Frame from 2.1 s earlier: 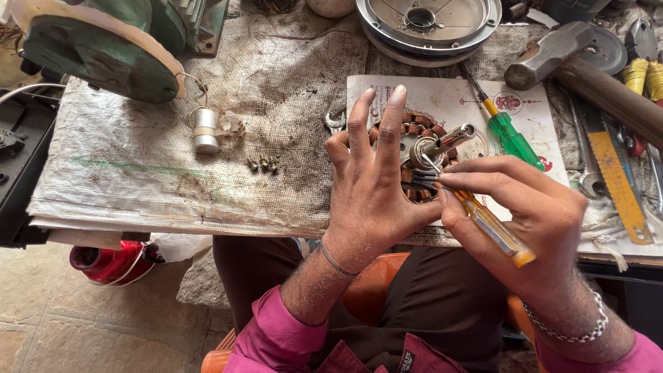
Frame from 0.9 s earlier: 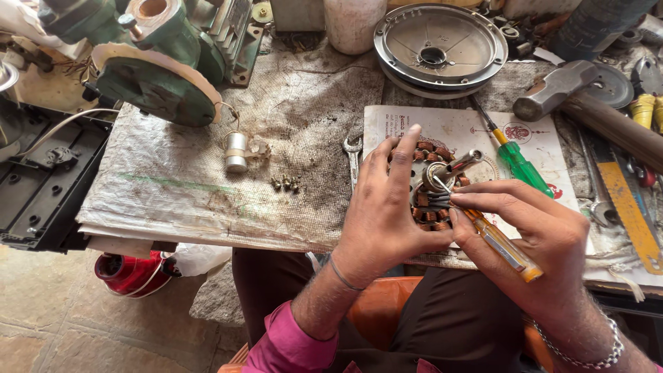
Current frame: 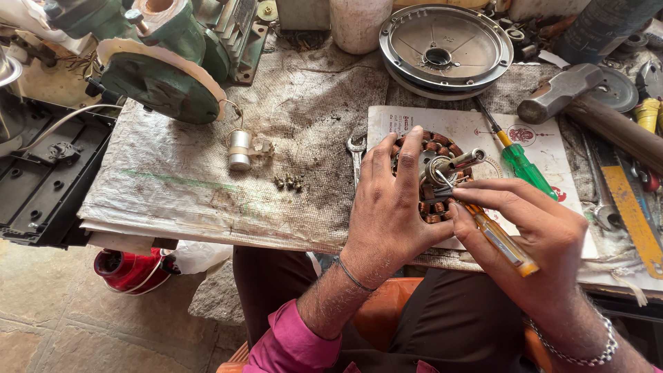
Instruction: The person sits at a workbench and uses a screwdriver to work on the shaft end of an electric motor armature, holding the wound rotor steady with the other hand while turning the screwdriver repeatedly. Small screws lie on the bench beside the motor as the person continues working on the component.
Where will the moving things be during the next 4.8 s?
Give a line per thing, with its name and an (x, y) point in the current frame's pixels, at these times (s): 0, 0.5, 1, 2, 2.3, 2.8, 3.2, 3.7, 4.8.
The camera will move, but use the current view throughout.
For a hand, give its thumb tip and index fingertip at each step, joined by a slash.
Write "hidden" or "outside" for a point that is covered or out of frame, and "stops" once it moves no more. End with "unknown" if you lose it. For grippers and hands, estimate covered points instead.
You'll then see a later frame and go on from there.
amber-handled tester screwdriver: (489, 226) (514, 264) (511, 262) (505, 264) (505, 261) (503, 258) (523, 281) (603, 234) (571, 238)
copper-wound motor armature with shaft: (429, 177) (448, 206) (442, 201) (440, 202) (440, 201) (440, 204) (440, 205) (454, 209) (448, 207)
left hand: (454, 217)/(415, 126) (473, 245)/(436, 158) (475, 236)/(413, 151) (468, 241)/(418, 154) (471, 238)/(416, 155) (475, 239)/(413, 155) (483, 249)/(413, 154) (497, 255)/(424, 158) (489, 250)/(421, 157)
right hand: (457, 214)/(461, 188) (482, 250)/(486, 226) (477, 241)/(481, 222) (471, 241)/(474, 222) (471, 240)/(475, 222) (470, 242)/(477, 221) (485, 252)/(498, 239) (568, 223)/(577, 204) (538, 237)/(546, 217)

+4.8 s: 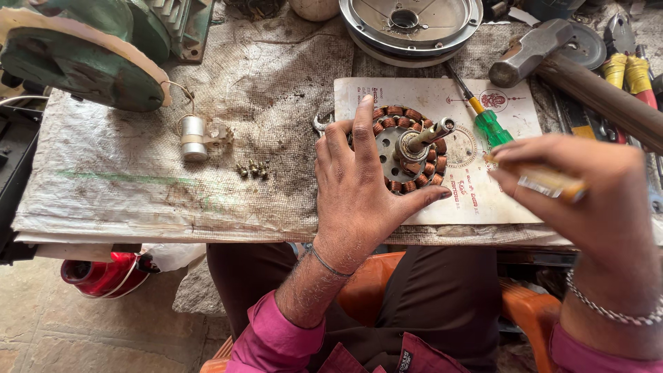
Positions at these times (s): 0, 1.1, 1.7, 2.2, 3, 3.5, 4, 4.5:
amber-handled tester screwdriver: (528, 174) (498, 215) (538, 164) (538, 165) (500, 150) (500, 155) (507, 151) (512, 158)
left hand: (447, 195)/(366, 95) (447, 193)/(375, 97) (451, 197)/(379, 97) (443, 204)/(385, 97) (446, 201)/(387, 99) (444, 199)/(386, 99) (445, 199)/(387, 98) (444, 207)/(394, 100)
right hand: (496, 177)/(503, 155) (488, 219)/(493, 192) (520, 162)/(517, 160) (524, 171)/(522, 158) (490, 156)/(496, 141) (501, 173)/(497, 156) (503, 150)/(506, 131) (507, 159)/(513, 148)

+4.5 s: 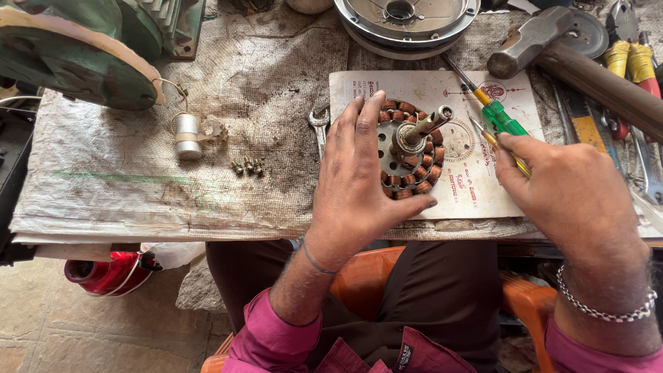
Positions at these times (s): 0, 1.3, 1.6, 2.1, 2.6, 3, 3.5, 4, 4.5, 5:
amber-handled tester screwdriver: (504, 152) (515, 154) (518, 158) (548, 159) (527, 197) (460, 185) (450, 178) (456, 186) (451, 189) (451, 191)
left hand: (431, 203)/(377, 93) (428, 192)/(378, 93) (427, 193)/(378, 93) (419, 199)/(378, 90) (416, 197)/(387, 114) (413, 201)/(382, 119) (414, 198)/(384, 125) (422, 203)/(389, 114) (406, 164)/(397, 120) (404, 163)/(392, 121)
right hand: (499, 154)/(506, 142) (502, 159)/(508, 135) (505, 166)/(502, 141) (531, 166)/(530, 135) (491, 193)/(522, 181) (438, 188)/(484, 171) (429, 178)/(466, 161) (433, 182)/(472, 168) (430, 181)/(444, 168) (429, 182)/(447, 168)

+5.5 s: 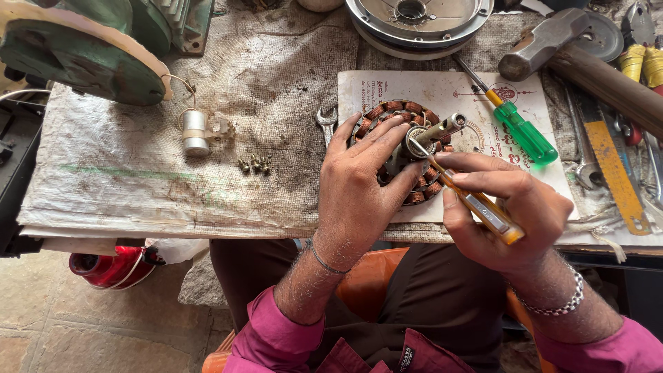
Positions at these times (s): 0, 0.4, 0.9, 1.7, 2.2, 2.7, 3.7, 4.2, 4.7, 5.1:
amber-handled tester screwdriver: (468, 194) (477, 202) (475, 201) (471, 214) (466, 202) (467, 203) stops
left hand: (418, 167)/(405, 125) (418, 168)/(407, 126) (420, 170)/(408, 128) (422, 171)/(408, 128) (422, 170)/(406, 132) (419, 167)/(404, 140) (419, 172)/(408, 132) (422, 172)/(407, 136) stops
right hand: (447, 183)/(464, 171) (455, 191)/(472, 179) (452, 189)/(473, 180) (451, 202)/(470, 195) (446, 192)/(463, 183) (448, 195)/(464, 186) stops

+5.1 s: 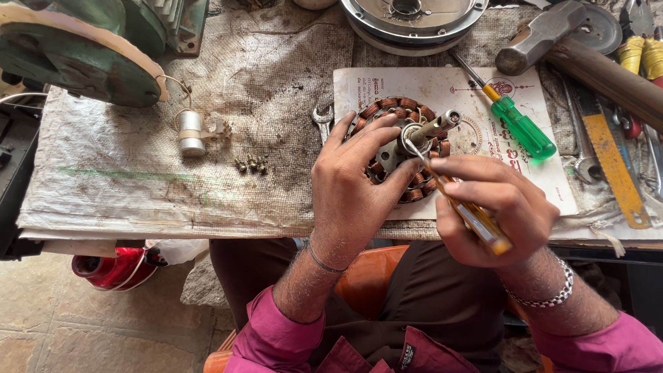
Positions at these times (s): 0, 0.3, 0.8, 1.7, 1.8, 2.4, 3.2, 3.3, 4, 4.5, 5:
amber-handled tester screwdriver: (461, 200) (464, 204) (466, 203) (486, 194) (488, 197) (480, 201) (476, 189) (481, 197) (487, 194) stops
copper-wound motor armature with shaft: (399, 149) (399, 149) (400, 148) (406, 148) (408, 147) (408, 147) (405, 145) (407, 145) (412, 146) stops
left hand: (414, 163)/(399, 134) (414, 163)/(398, 136) (415, 164)/(396, 114) (423, 161)/(410, 115) (422, 161)/(412, 115) (418, 161)/(406, 114) (434, 193)/(408, 111) (434, 196)/(409, 112) (432, 196)/(418, 113) (432, 196)/(419, 109) (435, 195)/(403, 83)
right hand: (441, 191)/(458, 181) (441, 190)/(460, 180) (445, 191)/(465, 181) (466, 182)/(483, 175) (466, 183)/(483, 176) (461, 189)/(476, 181) (453, 180)/(461, 146) (453, 181)/(458, 150) (464, 181)/(462, 153) stops

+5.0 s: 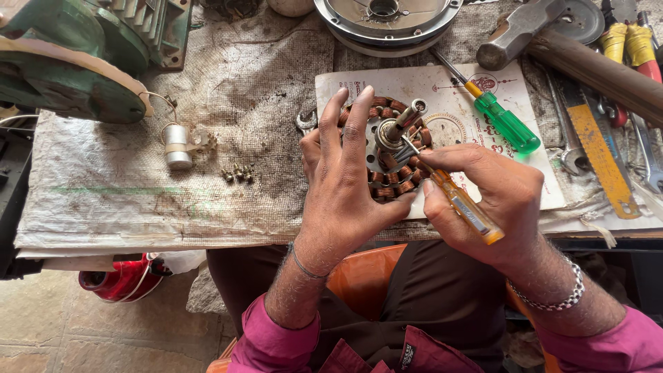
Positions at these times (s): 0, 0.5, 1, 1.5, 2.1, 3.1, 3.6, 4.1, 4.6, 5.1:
amber-handled tester screwdriver: (454, 193) (452, 193) (454, 192) (451, 191) (446, 186) (450, 186) (448, 191) (454, 189) (453, 193) (461, 182)
left hand: (412, 197)/(366, 90) (419, 199)/(368, 94) (416, 197)/(366, 90) (412, 194)/(368, 87) (411, 190)/(360, 85) (413, 191)/(367, 86) (417, 190)/(352, 84) (419, 192)/(368, 81) (423, 195)/(368, 86) (421, 194)/(362, 78)

